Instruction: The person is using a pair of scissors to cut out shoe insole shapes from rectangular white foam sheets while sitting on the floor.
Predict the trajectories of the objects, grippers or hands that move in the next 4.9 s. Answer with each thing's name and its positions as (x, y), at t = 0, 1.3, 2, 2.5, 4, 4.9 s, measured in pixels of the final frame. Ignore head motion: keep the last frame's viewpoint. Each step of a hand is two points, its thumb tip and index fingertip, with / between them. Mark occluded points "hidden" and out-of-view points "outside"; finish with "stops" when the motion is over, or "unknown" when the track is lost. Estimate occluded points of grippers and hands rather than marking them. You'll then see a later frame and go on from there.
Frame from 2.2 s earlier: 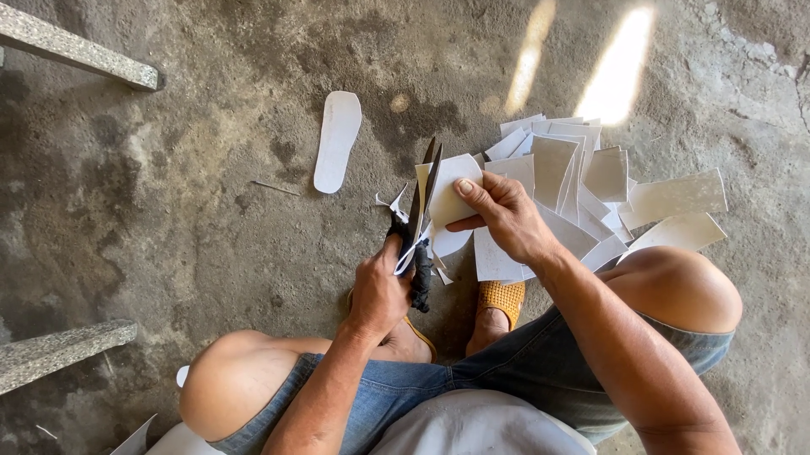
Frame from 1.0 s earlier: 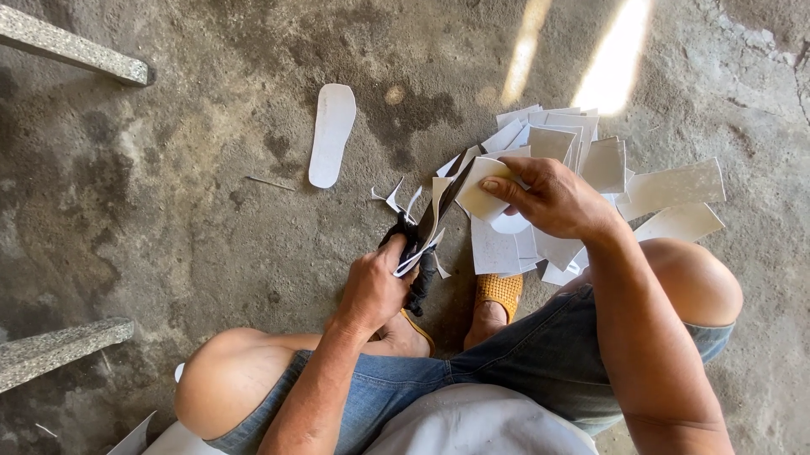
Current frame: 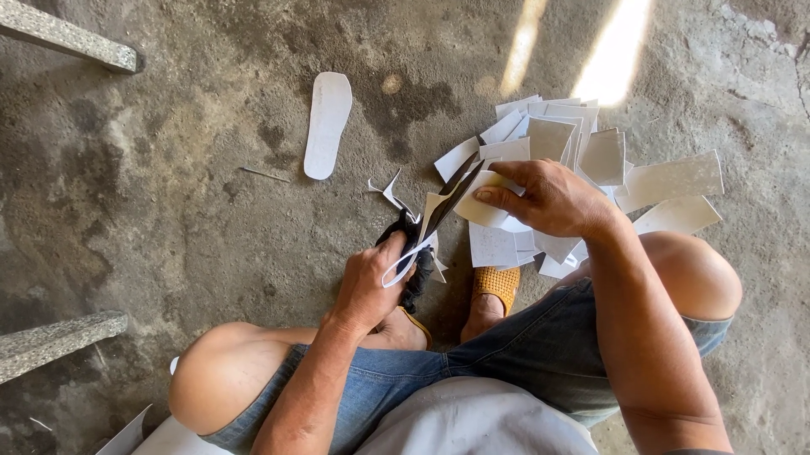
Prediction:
scissors with black wrapped handles: (421, 231) (408, 228) (411, 242) (413, 242) (410, 262) (343, 241)
white foam insole cutout: (490, 202) (511, 183) (502, 191) (503, 194) (460, 130) (304, 149)
looped white foam offcut strip: hidden (392, 254) (402, 253) (403, 254) (405, 257) (410, 179)
left hand: (406, 266)/(406, 244) (397, 273)/(398, 250) (399, 281)/(395, 252) (401, 280)/(394, 251) (384, 288)/(380, 280) (326, 284)/(320, 277)
right hand: (491, 195)/(485, 197) (484, 196)/(495, 186) (475, 209)/(485, 194) (474, 213)/(481, 197) (500, 123)/(501, 128) (461, 183)/(461, 190)

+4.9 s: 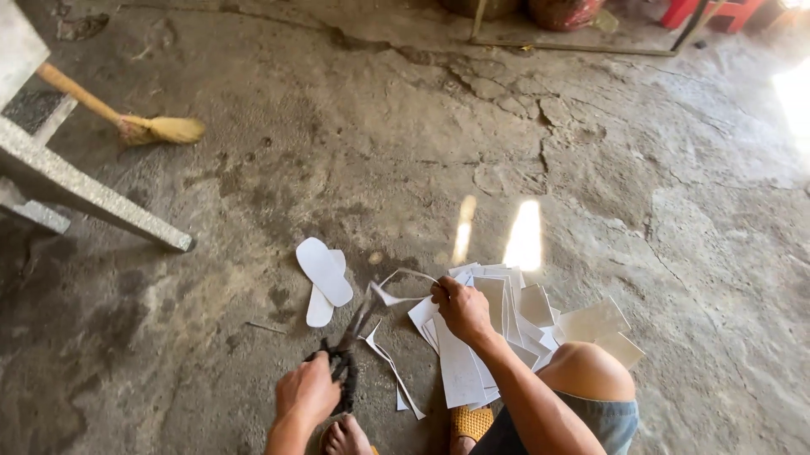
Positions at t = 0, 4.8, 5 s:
scissors with black wrapped handles: (347, 344) hidden (349, 254)
long white foam sheet: hidden (457, 241) (422, 266)
right hand: (436, 290)/(437, 297) (421, 289)/(415, 268) (434, 273)/(424, 236)

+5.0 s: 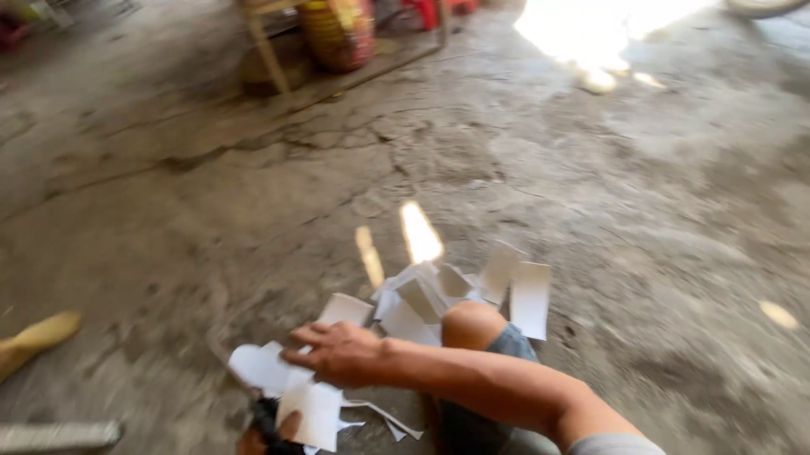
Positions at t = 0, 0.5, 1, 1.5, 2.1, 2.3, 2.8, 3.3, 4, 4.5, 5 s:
scissors with black wrapped handles: (257, 407) outside outside outside (262, 433) (278, 419) (271, 416) (276, 414) (299, 411) stops
long white foam sheet: (323, 369) (244, 391) (253, 318) (252, 341) (286, 282) (284, 284) (279, 295) (280, 290) (276, 264) (266, 284) (268, 297)
left hand: (297, 431)/(282, 413) outside (238, 454)/outside outside (294, 447)/(280, 444) (306, 434)/(294, 434) (299, 438)/(279, 430) (304, 438)/(283, 428) (319, 446)/(304, 434) (321, 446)/(307, 436) (322, 452)/(305, 437)
right hand: (319, 382)/(284, 356) (287, 369)/(295, 374) (273, 349)/(276, 356) (269, 353)/(262, 386) (296, 301)/(282, 323) (297, 302)/(282, 324) (295, 312)/(279, 336) (295, 307)/(282, 331) (295, 286)/(293, 303) (283, 303)/(288, 320) (282, 318)/(286, 334)

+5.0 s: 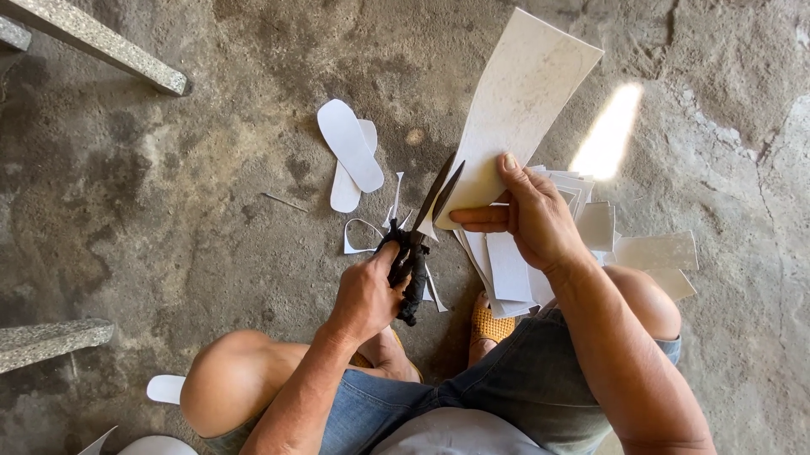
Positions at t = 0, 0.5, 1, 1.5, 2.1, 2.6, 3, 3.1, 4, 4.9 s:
long white foam sheet: (513, 120) (492, 127) (497, 140) (498, 141) (483, 145) (475, 152) (467, 158) (468, 158) (443, 182) (456, 189)
left hand: (409, 282)/(404, 257) (407, 280)/(403, 258) (407, 273)/(404, 253) (406, 280)/(401, 251) (405, 279)/(397, 256) (404, 281)/(396, 240) (410, 278)/(405, 245) (408, 276)/(403, 246) stops
right hand: (511, 159)/(482, 170) (489, 171)/(462, 180) (497, 168)/(479, 164) (518, 154)/(490, 155) (503, 167)/(475, 166) (493, 174)/(464, 174) (484, 178)/(456, 178) (478, 180)/(450, 181) (456, 191)/(434, 201) (484, 176)/(463, 183)

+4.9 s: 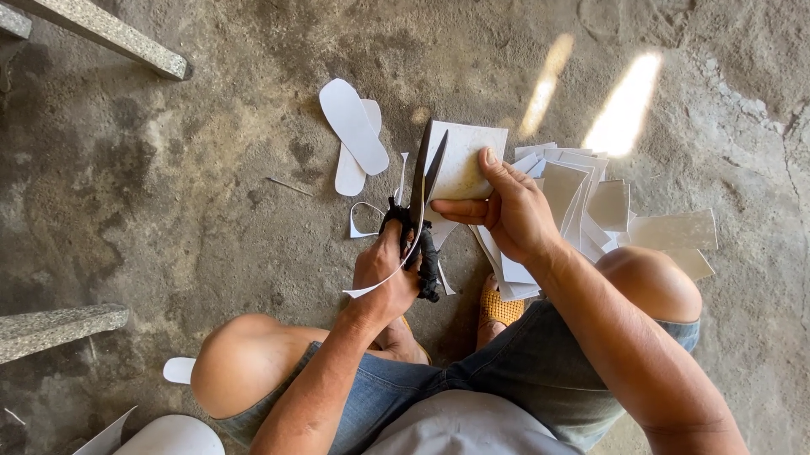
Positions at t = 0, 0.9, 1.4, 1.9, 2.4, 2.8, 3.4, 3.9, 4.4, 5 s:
scissors with black wrapped handles: (416, 212) (414, 211) (415, 213) (424, 217) (433, 226) (432, 229) (432, 226) (432, 225) (415, 209) (413, 208)
long white foam sheet: (463, 171) (458, 182) (460, 188) (493, 178) (495, 192) (494, 195) (491, 207) (496, 194) (537, 139) (550, 153)
left hand: (421, 252)/(411, 236) (413, 260)/(405, 238) (417, 252)/(413, 229) (416, 260)/(413, 239) (423, 272)/(418, 246) (418, 274)/(416, 249) (418, 273)/(417, 250) (416, 270)/(414, 250) (426, 258)/(433, 240) (416, 249)/(408, 232)
right hand: (493, 157)/(470, 165) (485, 155)/(461, 170) (478, 161)/(461, 182) (496, 157)/(487, 175) (498, 176)/(497, 189) (494, 180)/(497, 192) (485, 197)/(490, 205) (473, 199)/(485, 185) (465, 180)/(458, 190) (480, 171)/(471, 163)

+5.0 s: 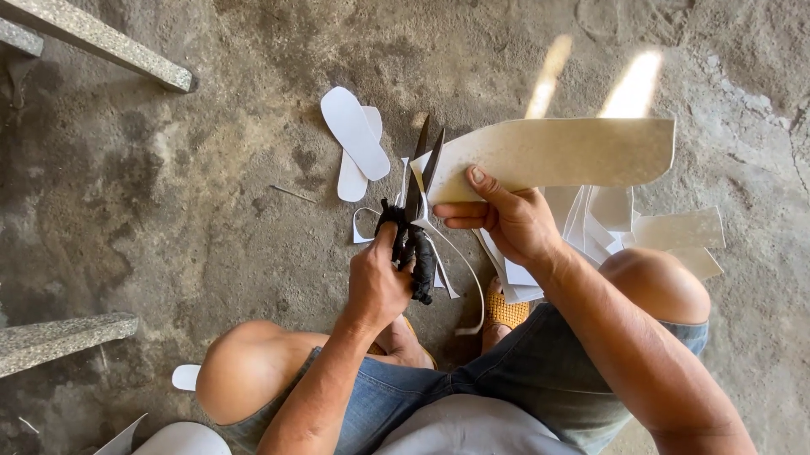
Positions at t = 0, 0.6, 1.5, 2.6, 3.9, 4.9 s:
long white foam sheet: (547, 154) (552, 133) (538, 115) (512, 141) (508, 143) (490, 154)
right hand: (477, 174)/(468, 166) (494, 164)/(484, 156) (493, 166)/(479, 156) (518, 145)/(500, 145) (513, 149)/(498, 148) (490, 163)/(475, 161)

